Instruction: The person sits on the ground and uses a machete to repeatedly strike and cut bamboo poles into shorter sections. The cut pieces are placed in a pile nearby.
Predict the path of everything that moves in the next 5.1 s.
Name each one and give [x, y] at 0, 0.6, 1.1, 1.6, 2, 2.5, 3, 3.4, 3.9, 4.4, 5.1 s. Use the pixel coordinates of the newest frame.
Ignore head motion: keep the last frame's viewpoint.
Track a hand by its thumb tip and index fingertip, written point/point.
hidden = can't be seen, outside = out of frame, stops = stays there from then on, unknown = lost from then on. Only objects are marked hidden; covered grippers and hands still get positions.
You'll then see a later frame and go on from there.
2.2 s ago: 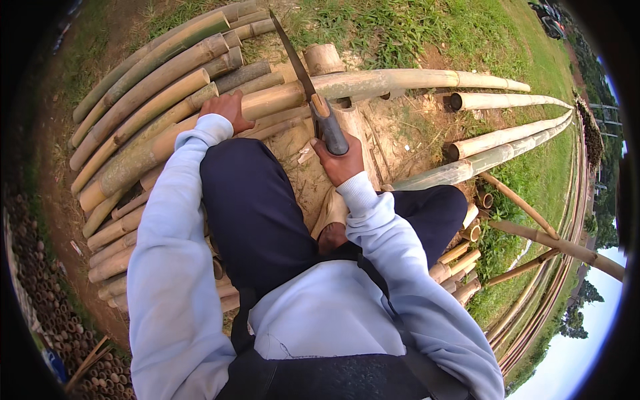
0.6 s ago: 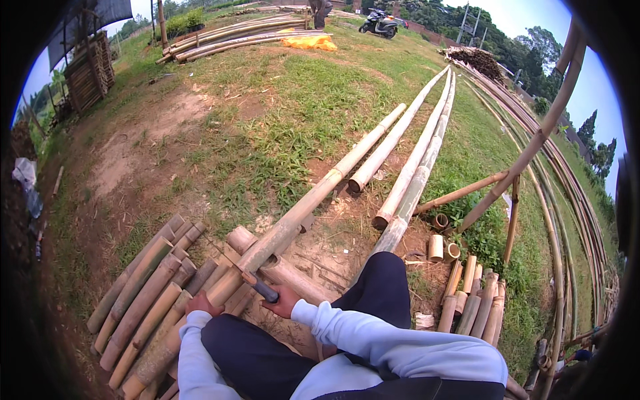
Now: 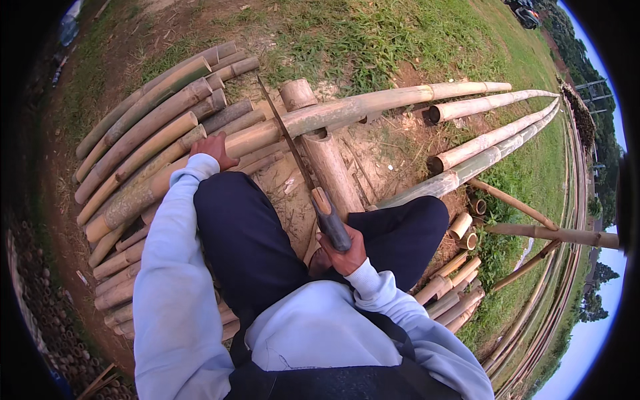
hand saw with dark grip: [305, 173] [307, 169] [292, 144] [284, 123] [320, 193] [314, 186] [300, 154] [298, 129] [311, 172] [314, 198] [289, 134]
right hand: [317, 236]/[321, 231] [318, 227]/[325, 223] [303, 202]/[311, 203] [296, 173]/[303, 172] [340, 263]/[341, 252] [331, 255]/[334, 242] [310, 209]/[315, 205] [304, 185]/[312, 187] [324, 226]/[327, 219] [334, 255]/[332, 245] [291, 180]/[300, 178]

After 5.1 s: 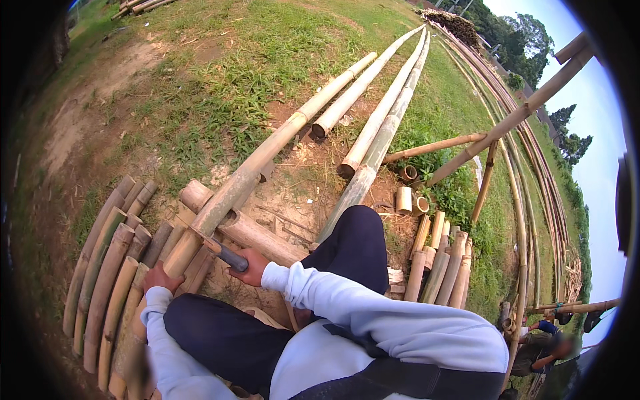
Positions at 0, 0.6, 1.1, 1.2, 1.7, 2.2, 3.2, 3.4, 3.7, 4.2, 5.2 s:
hand saw with dark grip: [203, 238] [212, 241] [220, 245] [205, 236] [213, 239] [242, 264] [270, 283] [224, 250] [268, 281] [250, 265] [205, 237]
long bamboo pole: [228, 195] [222, 201] [222, 201] [223, 201] [225, 200] [219, 206] [219, 206] [223, 201] [220, 205] [215, 210] [219, 203]
right hand: [228, 272]/[234, 266] [246, 280]/[255, 277] [259, 282]/[266, 279] [238, 270]/[247, 268] [248, 278]/[255, 275] [288, 300]/[286, 293] [315, 323]/[313, 315] [264, 292]/[271, 288] [314, 321]/[310, 312] [296, 303]/[303, 301] [246, 277]/[253, 274]

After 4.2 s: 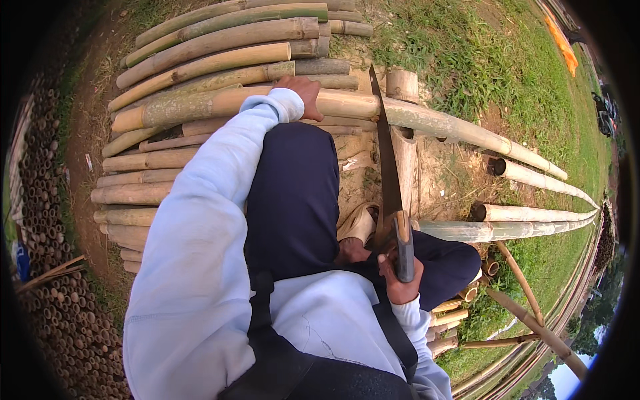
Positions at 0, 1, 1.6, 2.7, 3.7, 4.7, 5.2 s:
hand saw with dark grip: [391, 185] [388, 121] [385, 141] [386, 116] [389, 118] [387, 179] [386, 201]
left hand: [318, 116]/[309, 92] [320, 115]/[311, 91] [319, 115]/[311, 91] [319, 115]/[311, 87] [330, 86]/[317, 90] [324, 86]/[312, 89] [323, 86]/[309, 90]
right hand: [379, 253]/[384, 257] [373, 186]/[379, 191] [370, 203]/[375, 206] [370, 159]/[378, 165] [379, 168]/[382, 173] [380, 240]/[385, 230] [378, 259]/[384, 250]

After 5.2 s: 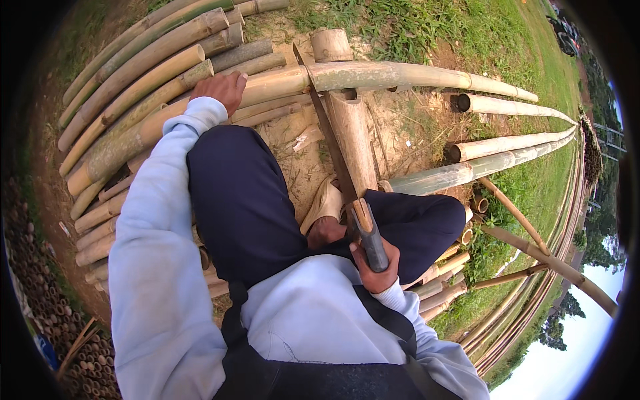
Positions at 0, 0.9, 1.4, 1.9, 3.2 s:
hand saw with dark grip: [342, 172] [312, 84] stops
long bamboo pole: [351, 75] [371, 72] [367, 74] [367, 72] [364, 69]
right hand: [350, 235]/[355, 224] [312, 132]/[318, 127] [305, 130]/[311, 125] stops

